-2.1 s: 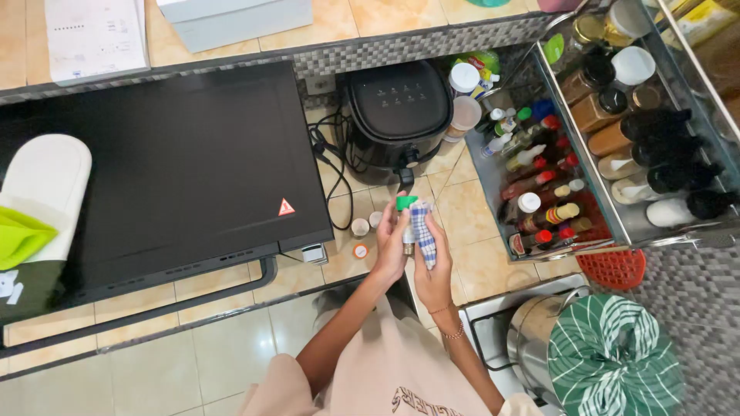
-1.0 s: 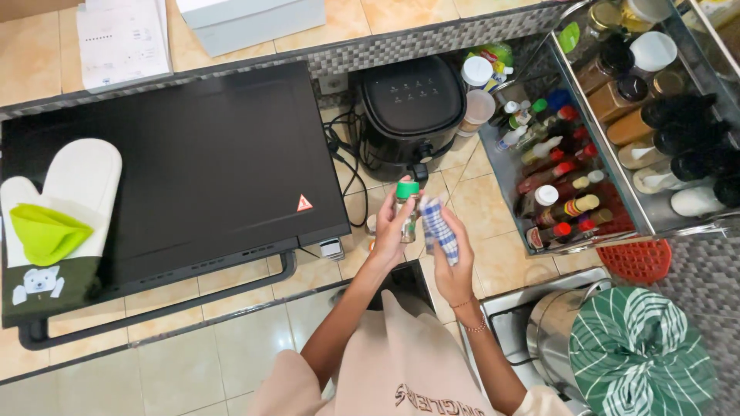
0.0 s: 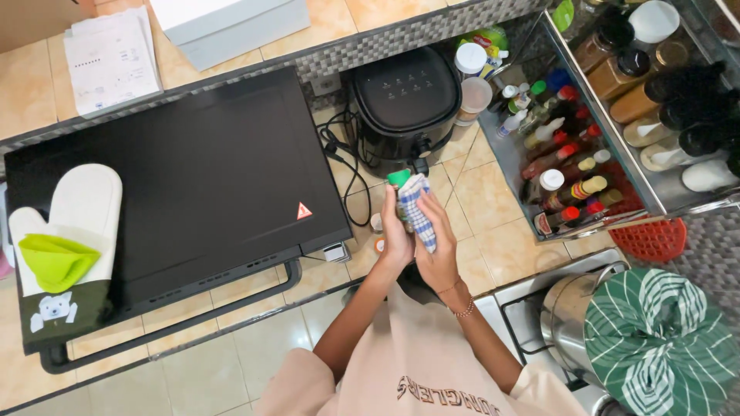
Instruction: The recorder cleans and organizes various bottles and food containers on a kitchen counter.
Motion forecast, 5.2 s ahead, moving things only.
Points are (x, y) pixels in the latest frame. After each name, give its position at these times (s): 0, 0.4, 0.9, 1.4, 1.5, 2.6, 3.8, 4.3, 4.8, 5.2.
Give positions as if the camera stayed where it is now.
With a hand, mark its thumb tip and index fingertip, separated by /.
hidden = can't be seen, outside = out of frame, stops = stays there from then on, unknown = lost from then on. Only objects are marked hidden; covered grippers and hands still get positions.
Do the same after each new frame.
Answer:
blue and white checkered cloth: (417, 211) (432, 215) (428, 238) (433, 220) (435, 226) (457, 238) (478, 242) (483, 244) (483, 243) (467, 261)
spice jar with green cap: (400, 192) (401, 205) (386, 202) (403, 207) (404, 209) (450, 211) (434, 210) (428, 221) (421, 232) (421, 232)
left hand: (386, 187)/(407, 179) (394, 191)/(397, 173) (366, 190)/(387, 178) (403, 200)/(408, 187) (405, 201)/(405, 185) (455, 224)/(457, 195) (430, 204)/(437, 199) (438, 229)/(442, 196) (489, 127)/(485, 103) (488, 127)/(482, 104)
right hand: (419, 229)/(418, 200) (429, 227)/(433, 198) (427, 246)/(426, 222) (429, 232)/(432, 205) (431, 233)/(433, 209) (458, 228)/(457, 211) (488, 241)/(480, 231) (492, 244)/(483, 236) (492, 245)/(484, 237) (475, 261)/(471, 254)

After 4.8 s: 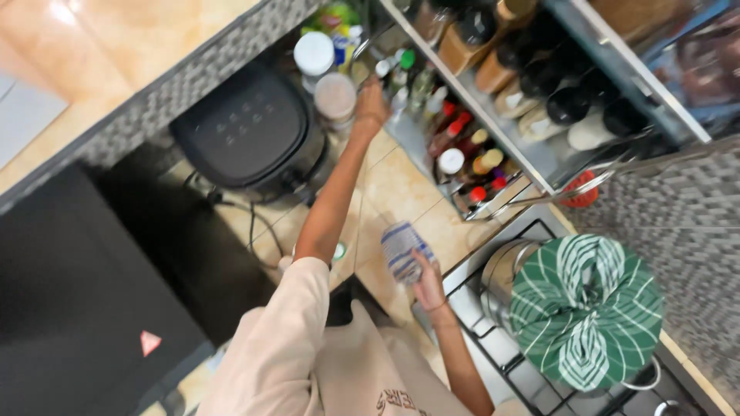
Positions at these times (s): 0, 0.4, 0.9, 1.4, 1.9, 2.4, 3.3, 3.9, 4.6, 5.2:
blue and white checkered cloth: (406, 251) (397, 270) (407, 266) (437, 251) (352, 272) (330, 290) (319, 287) (316, 291) (306, 305) (314, 294)
dark bottle with white cap: (382, 72) (386, 79) (392, 87) (398, 192) (277, 347) (256, 374) (243, 390) (255, 368) (229, 382) (245, 380)
left hand: (389, 101)/(376, 74) (393, 95)/(379, 70) (395, 100)/(382, 65) (414, 180)/(401, 129) (329, 267)/(316, 241) (312, 285)/(295, 273) (294, 296)/(270, 276) (298, 291)/(286, 276) (289, 296)/(269, 279) (294, 298)/(273, 277)
right hand: (414, 252)/(407, 242) (405, 269)/(401, 258) (414, 265)/(407, 256) (447, 254)/(443, 238) (352, 285)/(354, 254) (324, 298)/(325, 269) (315, 296)/(312, 267) (319, 300)/(318, 269) (304, 315)/(303, 283) (310, 305)/(311, 274)

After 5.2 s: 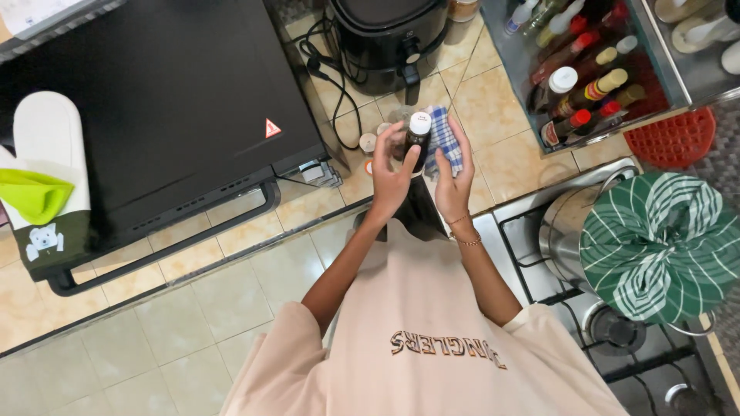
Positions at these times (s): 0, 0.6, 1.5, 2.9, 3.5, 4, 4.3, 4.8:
blue and white checkered cloth: (444, 141) (434, 150) (441, 153) (458, 165) (455, 172) (443, 187) (457, 174) (508, 177)
dark bottle with white cap: (416, 141) (412, 149) (421, 153) (449, 176) (434, 162) (422, 153) (433, 153) (440, 129)
left hand: (417, 147)/(402, 123) (400, 151)/(400, 138) (411, 158)/(410, 142) (442, 185)/(431, 159) (420, 166)/(405, 135) (410, 154)/(388, 132) (426, 158)/(411, 134) (434, 137)/(423, 101)
right hand: (437, 151)/(448, 120) (429, 158)/(438, 128) (437, 162)/(446, 133) (458, 181)/(466, 145) (455, 194)/(458, 156) (450, 186)/(456, 161) (464, 178)/(464, 157) (520, 182)/(512, 169)

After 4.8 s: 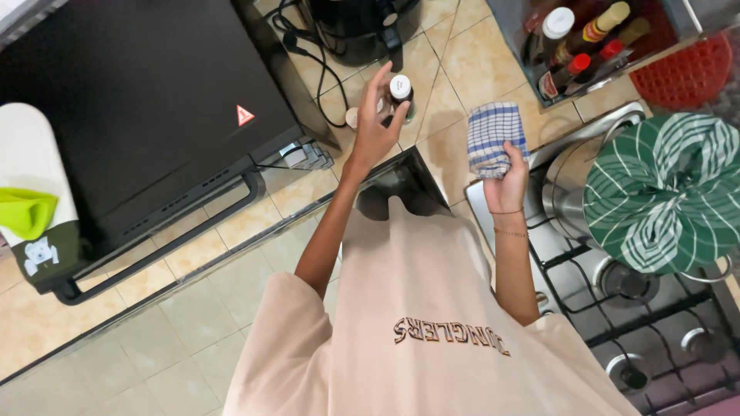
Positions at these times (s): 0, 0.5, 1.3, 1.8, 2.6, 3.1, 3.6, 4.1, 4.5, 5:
blue and white checkered cloth: (495, 139) (494, 161) (492, 168) (483, 154) (479, 145) (480, 164) (476, 170) (479, 158) (488, 146) (443, 153)
dark bottle with white cap: (401, 96) (434, 123) (433, 122) (440, 122) (412, 125) stops
small labeled bottle with white cap: hidden hidden hidden hidden hidden hidden hidden outside (453, 107) (428, 131)
left hand: (407, 104)/(391, 65) (432, 130)/(433, 115) (428, 128)/(434, 114) (437, 135)/(446, 119) outside outside outside outside (460, 115)/(462, 87) (435, 139)/(430, 119)
right hand: (508, 143)/(499, 129) (490, 167)/(503, 143) (488, 171)/(500, 149) (479, 159)/(492, 137) (474, 151)/(487, 130) (478, 166)/(491, 151) (474, 173)/(487, 159) (477, 159)/(493, 141) (490, 148)/(507, 130) (453, 148)/(459, 127)

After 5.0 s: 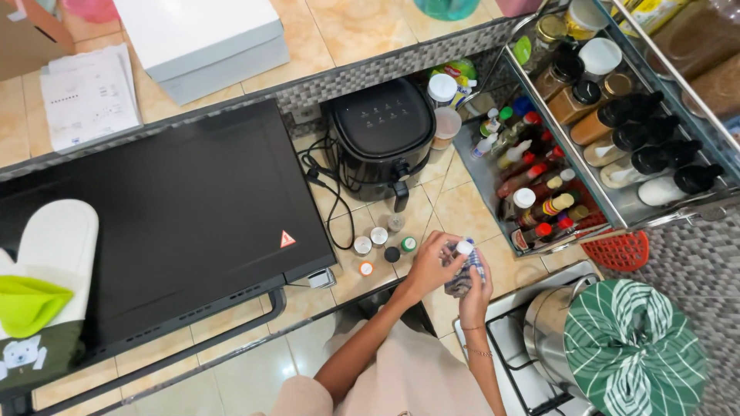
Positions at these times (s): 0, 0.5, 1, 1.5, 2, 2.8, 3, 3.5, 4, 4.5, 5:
blue and white checkered cloth: (464, 270) (463, 275) (464, 245) (475, 220) (478, 218) (467, 224) (468, 227) (455, 249) (445, 252) (470, 267) (487, 263)
small labeled bottle with white cap: (460, 252) (454, 261) (454, 240) (463, 225) (466, 220) (456, 231) (449, 233) (440, 246) (437, 256) (405, 231) (415, 193)
left hand: (466, 259)/(461, 243) (457, 265)/(454, 247) (455, 254)/(448, 231) (465, 243)/(459, 216) (467, 240)/(462, 212) (461, 247)/(456, 223) (456, 249)/(452, 227) (447, 263)/(442, 242) (444, 263)/(439, 242) (419, 239)/(415, 221) (414, 195)/(421, 177)
right hand: (474, 267)/(475, 250) (478, 269)/(473, 251) (474, 249)/(471, 225) (476, 231)/(489, 205) (476, 231)/(490, 203) (471, 240)/(480, 211) (472, 244)/(479, 212) (461, 255)/(451, 230) (456, 255)/(445, 244) (485, 274)/(474, 258) (502, 273)/(495, 257)

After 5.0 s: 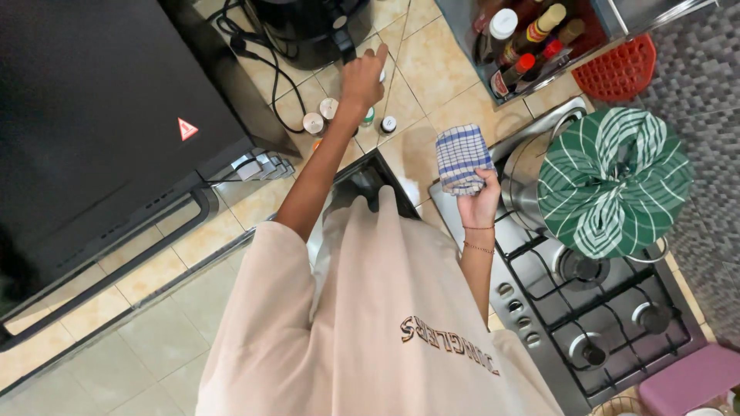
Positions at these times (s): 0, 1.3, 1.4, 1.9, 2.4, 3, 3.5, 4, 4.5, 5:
blue and white checkered cloth: (464, 158) (480, 164) (477, 164) (474, 173) (473, 172) (474, 168) (429, 167) (424, 181) (446, 208) (458, 224)
small labeled bottle with white cap: (380, 76) hidden hidden hidden hidden (385, 111) stops
dark bottle with white cap: hidden hidden hidden hidden hidden outside (422, 144) (413, 171) (440, 207) (460, 221)
left hand: (378, 80)/(382, 53) outside outside outside outside outside (423, 157)/(428, 135) (421, 178)/(418, 155) (444, 216)/(449, 188) (453, 228)/(461, 210)
right hand: (479, 169)/(474, 149) (493, 173)/(488, 157) (492, 172)/(486, 159) (490, 180)/(483, 168) (486, 181)/(483, 171) (486, 177)/(479, 163) (430, 171)/(435, 142) (426, 185)/(427, 156) (449, 207)/(452, 178) (465, 222)/(467, 194)

